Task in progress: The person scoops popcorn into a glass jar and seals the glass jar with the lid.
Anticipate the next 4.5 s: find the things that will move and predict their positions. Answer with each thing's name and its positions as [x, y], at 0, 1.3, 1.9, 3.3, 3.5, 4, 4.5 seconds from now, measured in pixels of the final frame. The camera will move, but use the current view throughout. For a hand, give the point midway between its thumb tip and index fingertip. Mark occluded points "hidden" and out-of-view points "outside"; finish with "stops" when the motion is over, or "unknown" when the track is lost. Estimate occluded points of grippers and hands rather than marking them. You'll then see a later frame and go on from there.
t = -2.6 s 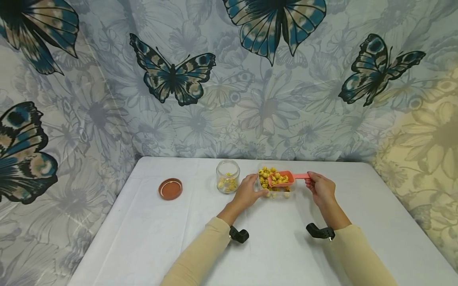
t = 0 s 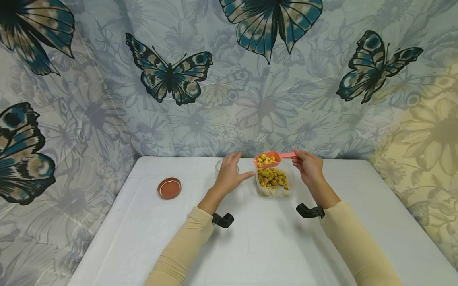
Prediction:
pink plastic scoop: [273, 158] [256, 156] [254, 156] [248, 156] [245, 155] [243, 154] [241, 155]
left hand: [254, 163] [237, 162] [233, 165] [232, 170] stops
right hand: [303, 150] [285, 147] [282, 147] [274, 143] [269, 141] [261, 137] [258, 137]

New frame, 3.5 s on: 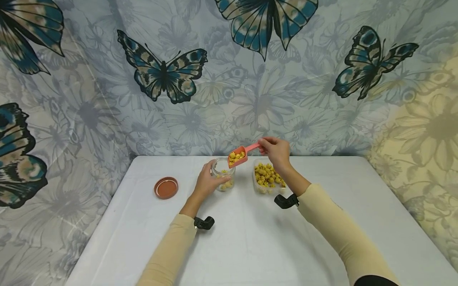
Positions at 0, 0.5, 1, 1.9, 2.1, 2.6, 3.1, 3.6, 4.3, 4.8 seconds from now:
right hand: [266, 139] [257, 135] [254, 135] [244, 135] [245, 135] [253, 136] [258, 136] [264, 138] [267, 139] [271, 139]

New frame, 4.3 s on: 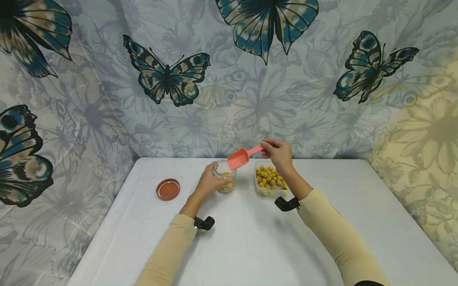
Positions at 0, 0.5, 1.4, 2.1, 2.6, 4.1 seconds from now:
pink plastic scoop: [242, 156] [244, 157] [258, 152] [265, 152] [272, 154] [286, 164]
left hand: [231, 170] [229, 170] [234, 163] [243, 161] [253, 163] [266, 176]
right hand: [268, 141] [272, 141] [286, 139] [294, 138] [302, 139] [314, 149]

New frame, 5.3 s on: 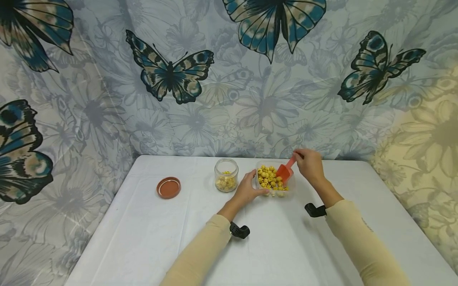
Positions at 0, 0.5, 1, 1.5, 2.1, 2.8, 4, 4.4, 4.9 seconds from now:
pink plastic scoop: [286, 170] [284, 175] [281, 178] [279, 179] [281, 176] [282, 178] [286, 174] stops
right hand: [300, 153] [308, 162] [307, 168] [303, 168] [308, 167] [309, 170] [314, 168] stops

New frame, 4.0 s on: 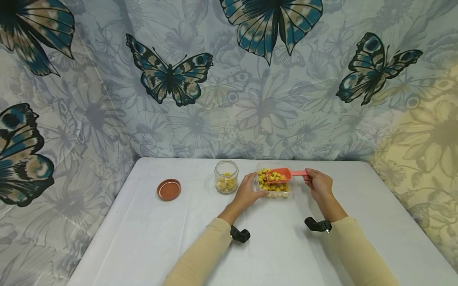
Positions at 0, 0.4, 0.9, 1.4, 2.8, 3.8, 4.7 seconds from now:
pink plastic scoop: [286, 175] [286, 175] [286, 173] [285, 171] [281, 161] [269, 155] [255, 158]
left hand: [269, 181] [269, 182] [269, 181] [268, 182] [268, 169] [252, 160] [237, 163]
right hand: [314, 169] [315, 168] [315, 167] [315, 164] [311, 153] [298, 146] [284, 149]

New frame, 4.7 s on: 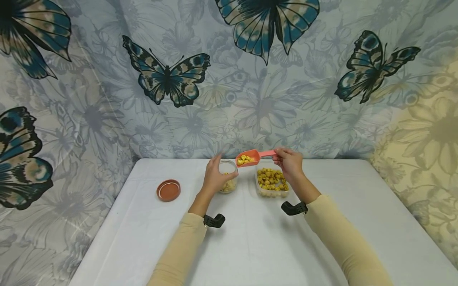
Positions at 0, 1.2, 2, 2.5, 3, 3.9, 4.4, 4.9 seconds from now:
pink plastic scoop: [253, 157] [250, 159] [242, 157] [237, 157] [239, 157] [242, 161] [244, 160] [248, 158]
left hand: [235, 163] [232, 172] stops
right hand: [282, 148] [279, 148] [263, 139] [252, 140] [258, 141] [270, 148] [273, 148] [277, 147]

